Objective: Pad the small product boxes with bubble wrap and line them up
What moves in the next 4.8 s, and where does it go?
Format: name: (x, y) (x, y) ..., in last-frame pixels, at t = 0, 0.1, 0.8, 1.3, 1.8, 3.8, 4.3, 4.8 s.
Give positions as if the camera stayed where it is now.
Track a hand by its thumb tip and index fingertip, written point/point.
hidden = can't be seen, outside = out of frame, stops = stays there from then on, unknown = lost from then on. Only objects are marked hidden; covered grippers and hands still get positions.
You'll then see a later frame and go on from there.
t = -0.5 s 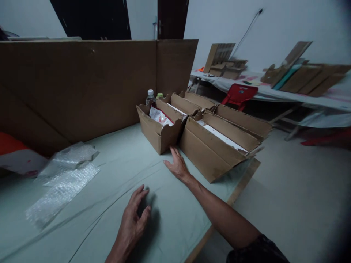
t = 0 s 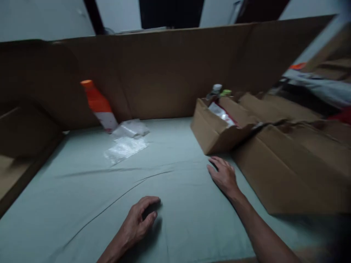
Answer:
small cardboard box with red snack packets: (26, 133) (26, 133) outside (1, 155) (31, 207) (86, 191) (94, 176) (94, 149)
bubble wrap sheet: (126, 150) (126, 150) (126, 150) (126, 150) (126, 150) (126, 150) (126, 150) (158, 151)
left hand: (155, 213)/(160, 201) (137, 216)/(143, 204) outside outside outside (78, 220)/(74, 222) (80, 203)/(78, 207) (88, 181)/(80, 174)
right hand: (207, 165)/(204, 160) (195, 168)/(192, 161) (137, 171)/(135, 162) (136, 173)/(133, 164) (121, 189)/(115, 176) (143, 182)/(136, 161) (136, 179)/(130, 165) (144, 162)/(139, 151)

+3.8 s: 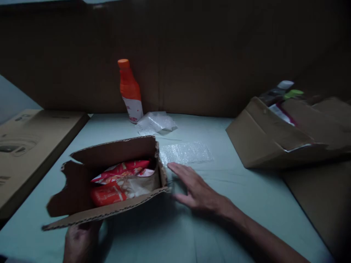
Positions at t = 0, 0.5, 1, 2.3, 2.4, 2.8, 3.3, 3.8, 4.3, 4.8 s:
small cardboard box with red snack packets: (112, 184) (124, 172) (125, 142) stops
bubble wrap sheet: (185, 153) (185, 153) (187, 153) (169, 219) (170, 217) (170, 226) (167, 234) (160, 227) (158, 252) (163, 231)
left hand: (104, 213)/(98, 211) (106, 195)/(104, 198) (114, 174)/(106, 163) (158, 227)/(156, 206) (158, 229)/(155, 208) (155, 244)/(161, 226) (159, 249)/(164, 231) (151, 234)/(146, 213) (151, 242)/(142, 208) (128, 192)/(124, 175)
right hand: (175, 189)/(168, 164) (165, 183)/(160, 166) (173, 164)/(169, 151) (187, 241)/(180, 230) (182, 252)/(174, 241) (182, 243)/(175, 236) (180, 247)/(173, 238) (174, 235)/(168, 230) (171, 252)/(163, 226) (168, 227)/(164, 224)

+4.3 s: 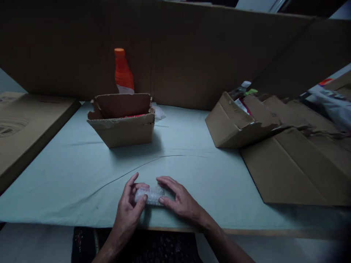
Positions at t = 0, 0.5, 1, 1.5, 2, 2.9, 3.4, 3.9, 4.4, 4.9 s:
small cardboard box with red snack packets: (123, 121) (123, 121) (127, 121) (126, 125) (124, 122) (148, 124) (141, 142) (159, 159) (211, 164) (273, 180)
bubble wrap sheet: (150, 196) (153, 188) (155, 193) (118, 111) (117, 130) (152, 128) (152, 128) (152, 128) (152, 128) hidden
left hand: (144, 192)/(137, 174) (127, 154)/(126, 139) (113, 134)/(117, 132) (114, 143)/(118, 143) (113, 140)/(116, 138) (125, 140)/(119, 129) (110, 163)/(106, 156) (126, 176)/(122, 168) (181, 165)/(170, 151) (236, 188)/(234, 163)
right hand: (159, 200)/(153, 184) (157, 186)/(154, 185) (161, 190)/(158, 188) (131, 113)/(128, 113) (127, 126)/(129, 129) (168, 138)/(167, 134) (167, 159)/(167, 146) (180, 184)/(192, 147) (220, 189)/(250, 170) (255, 205)/(307, 212)

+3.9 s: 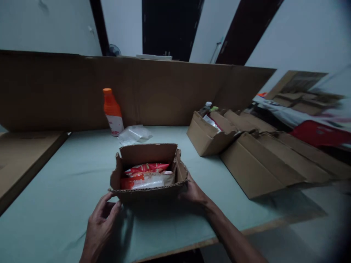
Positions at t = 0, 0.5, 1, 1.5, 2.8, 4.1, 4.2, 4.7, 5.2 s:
small cardboard box with red snack packets: (150, 176) (193, 172) (242, 177) (240, 174) stops
bubble wrap sheet: (149, 183) (149, 183) hidden hidden hidden (239, 147) (246, 141) (189, 196) (181, 194)
left hand: (120, 200)/(115, 193) (171, 177)/(160, 166) (220, 190)/(214, 168) (215, 201)/(217, 181) (196, 215)/(204, 210) (206, 204)/(206, 196) (214, 200)/(209, 187) (206, 193)/(199, 191) (194, 188)/(187, 184)
right hand: (172, 197)/(177, 160) (207, 194)/(225, 172) (238, 203)/(274, 199) (236, 212)/(250, 204) (226, 219)/(219, 212) (242, 149)/(239, 150) (249, 148)/(244, 149) (224, 126)/(218, 124) unknown

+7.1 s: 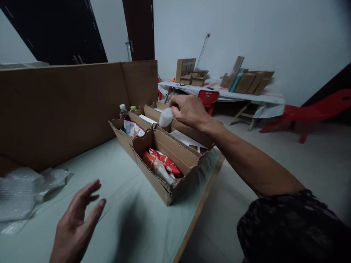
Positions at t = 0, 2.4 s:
bubble wrap roll: (166, 117) (97, 216)
left hand: (106, 199)/(96, 181) (108, 215)/(104, 207)
right hand: (172, 111)/(166, 111) (150, 101)/(148, 102)

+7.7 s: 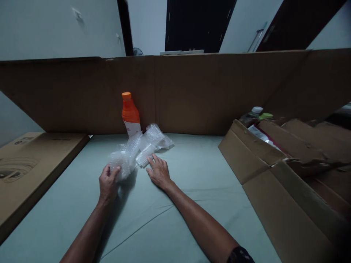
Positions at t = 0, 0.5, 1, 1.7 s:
bubble wrap roll: (120, 165) (132, 148) (129, 150) (129, 150)
left hand: (119, 164)/(119, 163) (135, 152)/(131, 144) (134, 205)/(133, 189) (132, 218)/(132, 204)
right hand: (148, 168)/(147, 157) (148, 168)/(148, 157) (148, 168)/(148, 157) (182, 195)/(180, 179)

